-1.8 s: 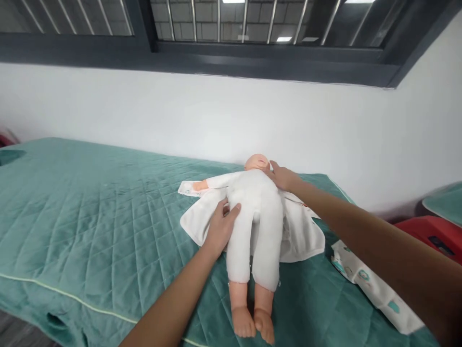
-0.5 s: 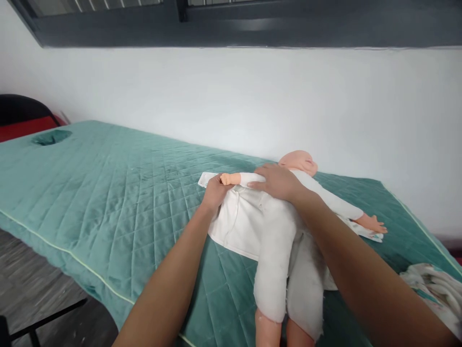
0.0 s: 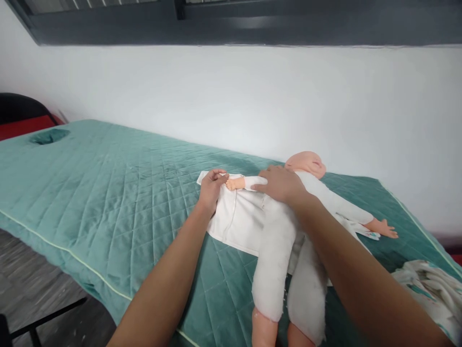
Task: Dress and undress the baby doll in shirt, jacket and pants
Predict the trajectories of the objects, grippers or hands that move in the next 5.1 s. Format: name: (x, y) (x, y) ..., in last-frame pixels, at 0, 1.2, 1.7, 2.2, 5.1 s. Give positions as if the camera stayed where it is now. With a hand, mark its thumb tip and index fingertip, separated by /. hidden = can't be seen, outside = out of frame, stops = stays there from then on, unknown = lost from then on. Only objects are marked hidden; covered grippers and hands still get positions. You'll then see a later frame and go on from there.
baby doll with white cloth body: (295, 214) (290, 212) (293, 211) (289, 207) (269, 214)
white printed baby shirt: (243, 216) (244, 214) (246, 214) (247, 213) (259, 207)
left hand: (229, 175)/(225, 173) (230, 177)/(232, 175) (239, 185)/(235, 188) (257, 176)/(253, 175) (215, 200)/(212, 180)
right hand: (253, 183)/(260, 180) (260, 178)/(262, 173) (334, 190)/(330, 189) (331, 194)/(328, 189) (301, 200)/(298, 185)

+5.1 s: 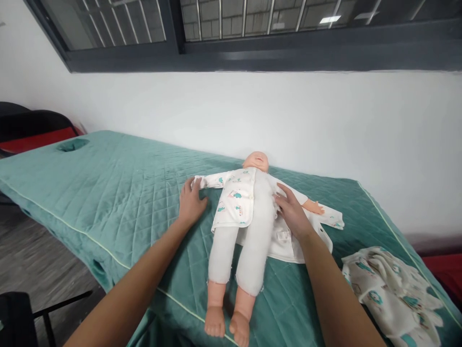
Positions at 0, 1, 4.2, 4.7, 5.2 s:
white printed baby shirt: (240, 200) (239, 199) (268, 198) (251, 202) (250, 201)
left hand: (205, 196)/(203, 179) (188, 185)/(192, 172) unknown
right hand: (274, 195)/(276, 183) (270, 193)/(275, 182) (274, 186)/(270, 170) (257, 199)/(246, 188) (268, 185)/(263, 181)

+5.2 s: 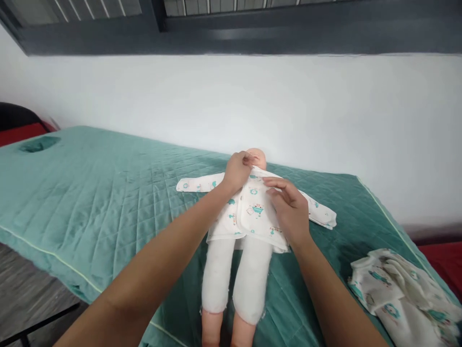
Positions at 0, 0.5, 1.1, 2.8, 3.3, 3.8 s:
baby doll with white cloth body: (244, 214) (244, 214) (244, 214) (244, 214) (252, 202) (258, 197)
white printed baby shirt: (249, 206) (238, 208) (247, 208) (247, 208) (253, 194) (260, 189)
left hand: (247, 167)/(254, 161) (215, 207)/(221, 203) (211, 245)/(220, 234) (200, 225)/(207, 216) (230, 173)/(245, 178) (233, 168)/(242, 171)
right hand: (270, 189)/(264, 185) (261, 209)/(258, 190) (275, 254)/(279, 232) (295, 219)/(277, 214) (275, 180)/(265, 186) (282, 180)/(273, 185)

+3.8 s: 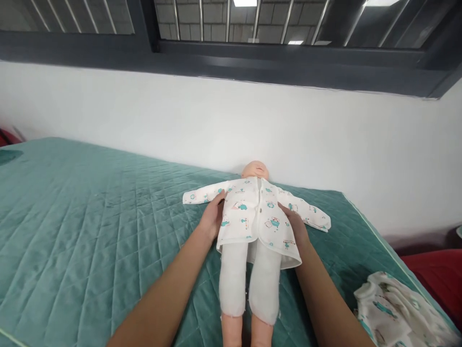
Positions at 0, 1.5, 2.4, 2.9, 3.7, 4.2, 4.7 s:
white printed baby shirt: (256, 212) (256, 215) (257, 244) hidden hidden hidden hidden
white printed baby pants: (401, 312) (401, 312) (401, 312) (401, 312) (394, 326) outside outside
left hand: (227, 190)/(236, 192) (178, 192)/(170, 189) (248, 237)/(249, 237) (243, 250)/(244, 233) (214, 271)/(209, 262) unknown
right hand: (277, 201)/(268, 206) (323, 204)/(337, 194) (265, 225)/(259, 209) (306, 253)/(312, 238) (382, 304)/(387, 297) unknown

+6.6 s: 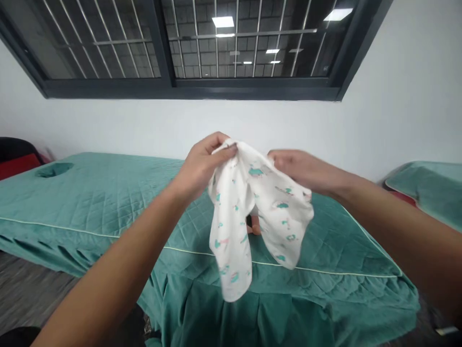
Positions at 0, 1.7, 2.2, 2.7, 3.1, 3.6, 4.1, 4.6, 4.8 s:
white printed baby pants: (251, 202) (246, 214) (253, 236) (254, 229) (251, 213) (247, 205) (244, 203) (242, 197) (243, 197)
left hand: (244, 152)/(238, 154) (254, 198)/(256, 195) (258, 221)/(256, 221) (269, 214)/(268, 217) (258, 202)/(261, 199) (256, 189)/(256, 188) (249, 191)/(247, 189) (243, 183)/(243, 187) (245, 188)/(246, 189)
right hand: (268, 161)/(271, 172) (260, 188)/(251, 187) unknown

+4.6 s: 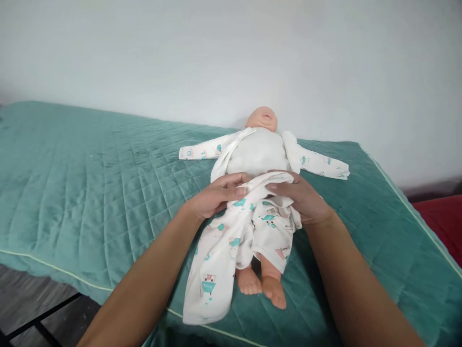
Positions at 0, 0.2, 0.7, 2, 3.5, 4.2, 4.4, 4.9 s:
white printed baby pants: (244, 227) (245, 226) (238, 229) (252, 216) (248, 267) (241, 252) (241, 237) (248, 226)
left hand: (250, 190)/(249, 191) (252, 202)/(254, 194) (245, 175)/(245, 176) (250, 205)/(254, 192) (219, 266)/(214, 262) (211, 226)/(212, 220) (213, 203)/(216, 198) (221, 191)/(226, 185)
right hand: (262, 184)/(256, 182) (266, 179)/(258, 178) (245, 224)/(233, 200) (248, 189)/(241, 179) (243, 246)/(254, 238) (249, 242)/(248, 230) (248, 224)/(250, 218) (247, 205)/(250, 203)

